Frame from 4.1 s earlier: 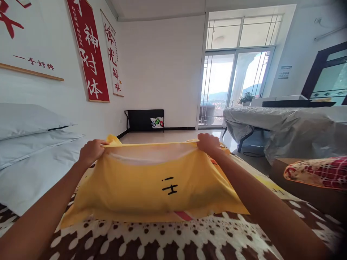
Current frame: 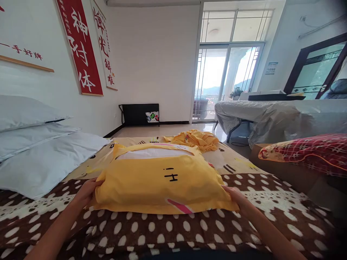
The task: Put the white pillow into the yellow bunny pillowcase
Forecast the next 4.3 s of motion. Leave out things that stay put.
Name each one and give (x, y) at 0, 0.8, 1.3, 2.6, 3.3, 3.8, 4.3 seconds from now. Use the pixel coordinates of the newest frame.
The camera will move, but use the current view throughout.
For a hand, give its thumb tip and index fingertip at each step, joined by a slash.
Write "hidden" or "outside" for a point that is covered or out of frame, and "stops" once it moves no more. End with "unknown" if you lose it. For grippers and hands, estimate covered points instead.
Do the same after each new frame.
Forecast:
yellow bunny pillowcase: (158, 181) (160, 184) (160, 184) (160, 186) (160, 171) (164, 172) (164, 177)
white pillow: (156, 154) (155, 158) (155, 157) (158, 165) (161, 147) (163, 148) (160, 151)
left hand: (106, 181)/(107, 181) (116, 193)/(118, 190) (97, 192)/(95, 196) (146, 187)/(139, 181) (146, 147)/(136, 156) (143, 153)/(141, 154) (123, 178)/(123, 181)
right hand: (218, 187)/(215, 190) (212, 204)/(207, 201) (231, 191)/(225, 186) (170, 182)/(172, 178) (175, 151)/(176, 153) (187, 148)/(188, 150) unknown

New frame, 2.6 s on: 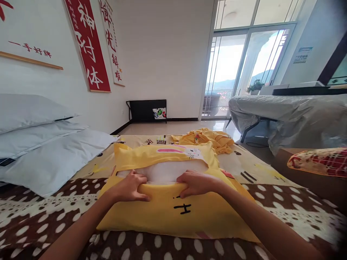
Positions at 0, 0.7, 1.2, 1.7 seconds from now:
yellow bunny pillowcase: (168, 199) (168, 180) (172, 181) (172, 183)
white pillow: (165, 173) (169, 151) (171, 153) (168, 154)
left hand: (152, 198)/(145, 190) (152, 151)/(142, 162) (149, 158)/(147, 158) (128, 183)/(128, 186)
right hand: (179, 195)/(182, 189) (185, 156)/(186, 159) (200, 153)/(201, 155) unknown

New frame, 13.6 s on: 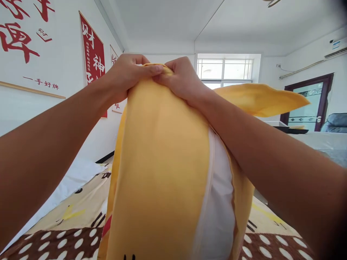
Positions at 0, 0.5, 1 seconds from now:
yellow bunny pillowcase: (176, 177) (179, 179) (203, 171)
white pillow: (217, 202) (224, 210) (251, 222)
left hand: (162, 74)/(157, 75) (157, 74)/(155, 76) outside/(138, 234)
right hand: (153, 80)/(165, 84) (154, 89)/(163, 82) (196, 65)/(208, 63)

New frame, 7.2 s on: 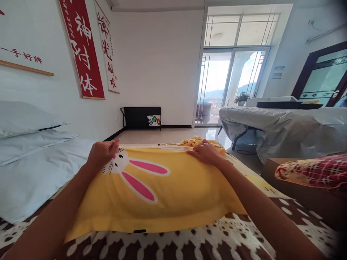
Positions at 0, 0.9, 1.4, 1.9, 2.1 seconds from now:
yellow bunny pillowcase: (157, 189) (156, 189) (155, 202) (159, 202) (161, 199)
white pillow: (157, 150) (157, 152) (158, 174) stops
right hand: (188, 151)/(197, 159) (189, 151)/(201, 160) (183, 188)/(193, 186) (184, 179)/(194, 188) (187, 177)/(197, 187)

